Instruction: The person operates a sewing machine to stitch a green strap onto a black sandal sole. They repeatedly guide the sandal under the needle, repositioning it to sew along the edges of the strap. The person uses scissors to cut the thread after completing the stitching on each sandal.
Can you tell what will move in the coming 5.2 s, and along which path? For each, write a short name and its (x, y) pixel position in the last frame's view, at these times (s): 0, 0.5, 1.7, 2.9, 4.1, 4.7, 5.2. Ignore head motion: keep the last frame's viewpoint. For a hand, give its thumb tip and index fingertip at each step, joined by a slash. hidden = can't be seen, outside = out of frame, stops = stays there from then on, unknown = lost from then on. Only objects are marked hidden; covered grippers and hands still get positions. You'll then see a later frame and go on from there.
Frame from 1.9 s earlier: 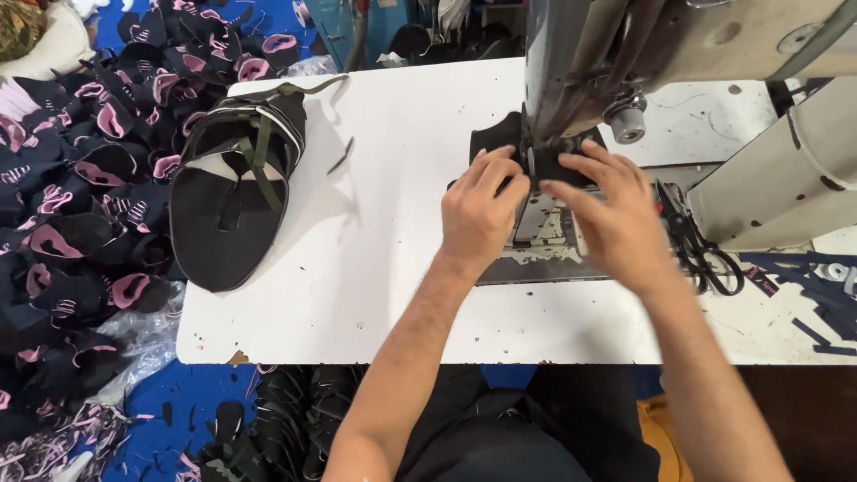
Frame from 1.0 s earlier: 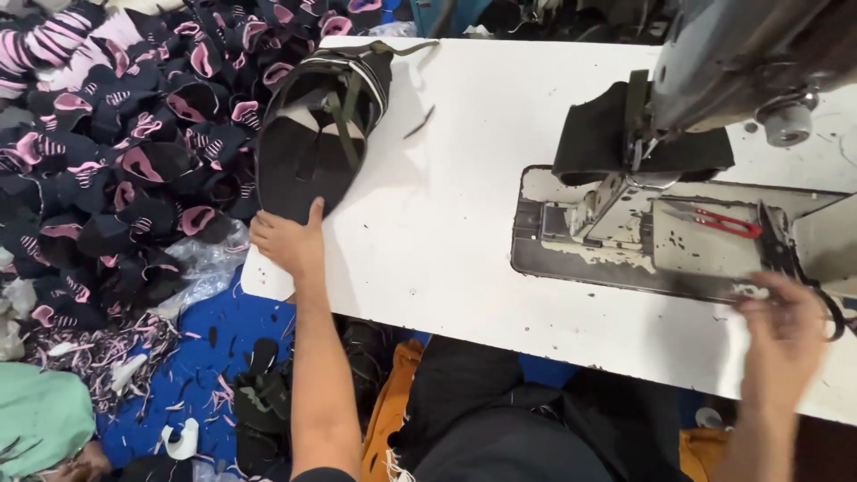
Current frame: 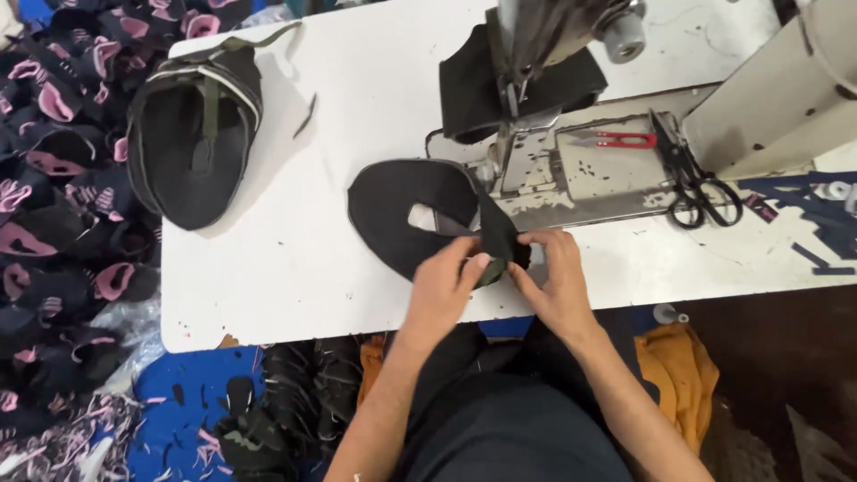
black shoe upper with green strap: (509, 87) (509, 87) (509, 87) (483, 28) outside hidden hidden
black shoe upper with green strap: (431, 220) (412, 202) (522, 185) (522, 157) (533, 161) (517, 151) (515, 148)
red thread snips: (616, 139) (616, 139) hidden hidden (599, 173) hidden hidden
left hand: (484, 257)/(479, 245) (457, 227)/(449, 217) (520, 196)/(479, 160) (494, 27)/outside (497, 147)/(510, 106) (494, 185)/(504, 178) (493, 158)/(505, 147)
right hand: (512, 268)/(525, 240) (528, 237)/(538, 235) (538, 166)/(554, 144) (637, 143)/(628, 128) (614, 167)/(618, 161) (541, 107)/(554, 80) (539, 81)/(552, 74)

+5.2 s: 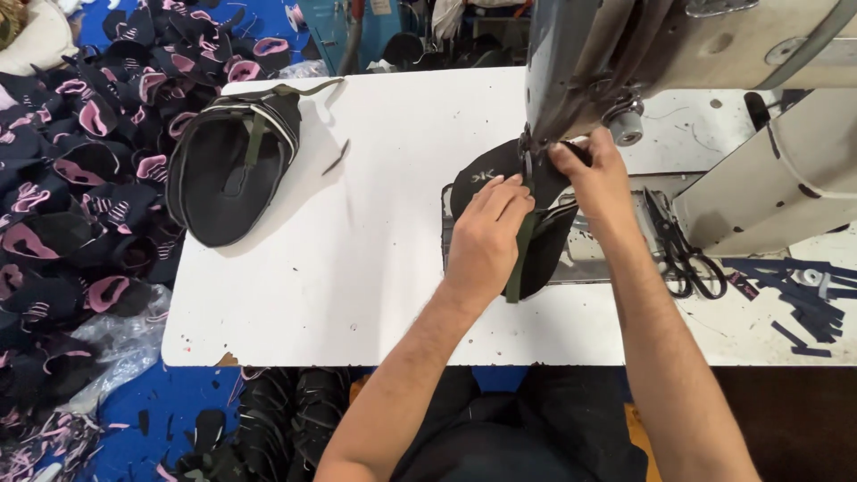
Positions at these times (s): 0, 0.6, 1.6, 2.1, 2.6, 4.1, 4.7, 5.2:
black shoe upper with green strap: (525, 208) (522, 203) (529, 216) (516, 219) (517, 199) (527, 200) (536, 167) (514, 140)
left hand: (516, 210)/(528, 202) (526, 216)/(531, 205) (504, 194)/(521, 189) (518, 179)/(480, 187) (506, 178)/(481, 214) (497, 231)/(504, 213) (502, 200)/(509, 178) (511, 200)/(508, 168)
right hand: (553, 153)/(564, 149) (547, 182)/(561, 145) (838, 222)/(854, 196) (622, 240)/(637, 214) (836, 215)/(818, 198) (560, 240)/(537, 208) (561, 219)/(543, 189) (577, 219)/(570, 169)

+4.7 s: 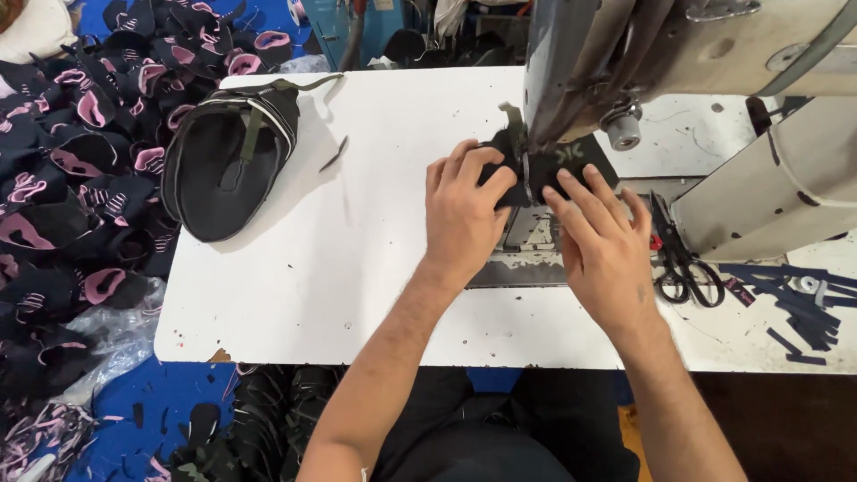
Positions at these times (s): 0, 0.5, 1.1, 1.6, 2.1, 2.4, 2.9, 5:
black shoe upper with green strap: (538, 169) (517, 141) (494, 169) (492, 177) (500, 186) (500, 188) (500, 184) (496, 177)
left hand: (503, 202)/(510, 181) (512, 203)/(510, 170) (525, 239)/(515, 204) (416, 202)/(434, 188) (501, 196)/(499, 191) (505, 198)/(504, 193) (503, 196)/(493, 180) (485, 177)/(466, 163)
right hand: (563, 224)/(545, 193) (579, 224)/(574, 173) (813, 233)/(817, 212) (693, 216)/(674, 210) (525, 256)/(525, 255) (532, 250)/(527, 248) (536, 197)/(553, 161) (826, 205)/(802, 171)

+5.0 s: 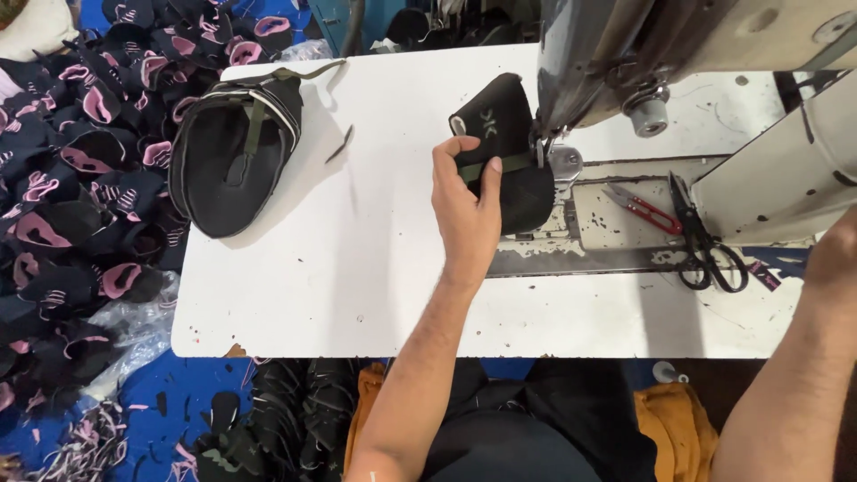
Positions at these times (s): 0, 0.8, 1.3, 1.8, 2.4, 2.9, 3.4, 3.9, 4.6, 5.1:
black shoe upper with green strap: (506, 158) (545, 202) (540, 210) (534, 198) (530, 197) (534, 201) (542, 207) (535, 201) (534, 185) (533, 184)
left hand: (495, 159)/(475, 144) (508, 199)/(500, 172) (524, 194)/(534, 190) (533, 211)/(539, 206) (530, 199)/(537, 192) (527, 182)/(539, 174) (528, 178)/(538, 171) (500, 132)/(488, 123) (522, 145)/(506, 139) (519, 144)/(505, 138)
right hand: outside/(840, 138) (584, 187)/(599, 168) (569, 184)/(586, 172) (563, 165)/(583, 159) (563, 144)/(575, 139) (568, 127)/(575, 124) outside (620, 211)/(637, 167) (561, 140)/(551, 131) (560, 138)/(550, 130)

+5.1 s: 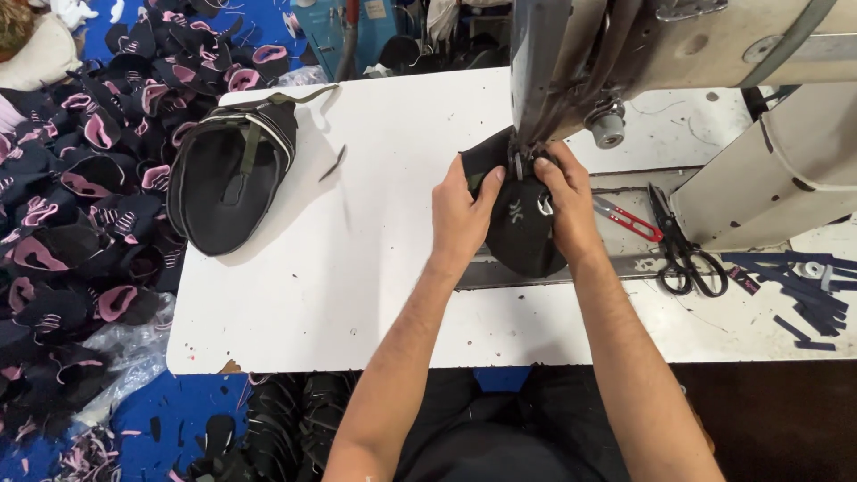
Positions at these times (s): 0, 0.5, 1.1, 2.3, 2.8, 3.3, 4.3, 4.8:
black shoe upper with green strap: (517, 205) (512, 202) (528, 183) (520, 158) (511, 153) stops
black shoe upper with green strap: (230, 183) (230, 183) (230, 183) (230, 183) (242, 185) (249, 231) (449, 264) (447, 255)
stack of black shoe uppers: (234, 175) (234, 175) (234, 175) (234, 175) (250, 175) (255, 205) stops
left hand: (499, 168)/(487, 163) (457, 167)/(448, 146) (489, 200)/(501, 195) (481, 165)/(486, 167) (305, 183)/(274, 165) (263, 276)/(198, 285) (479, 336)/(485, 280) (467, 317)/(458, 281)
right hand: (538, 162)/(529, 155) (539, 156)/(528, 153) (556, 226)/(530, 209) unknown

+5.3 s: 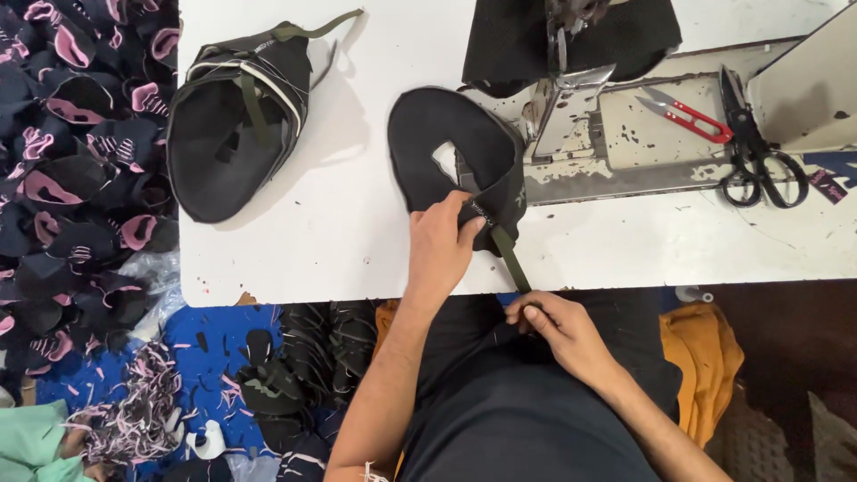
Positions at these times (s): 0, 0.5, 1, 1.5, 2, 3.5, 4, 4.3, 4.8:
black shoe upper with green strap: (458, 167) (489, 238) (573, 159) (569, 140) (596, 144) (581, 189) (572, 152) (559, 152) (553, 138)
red thread snips: (688, 116) (688, 116) (688, 116) (688, 116) (688, 107) (751, 170) (751, 170) (751, 170) hidden
left hand: (481, 221)/(470, 203) (529, 301)/(515, 261) (573, 173)/(542, 109) (574, 138)/(534, 77) (577, 93)/(539, 17) (608, 109)/(598, 87) (573, 148)/(580, 139) (556, 171)/(560, 167) (553, 139)/(560, 137)
right hand: (525, 308)/(513, 311) (582, 350)/(569, 285) (602, 111)/(633, 80) (607, 66)/(641, 44) (683, 122)/(701, 94) (700, 35)/(688, 25) (612, 62)/(614, 27) (598, 73)/(606, 42) (600, 42)/(600, 23)

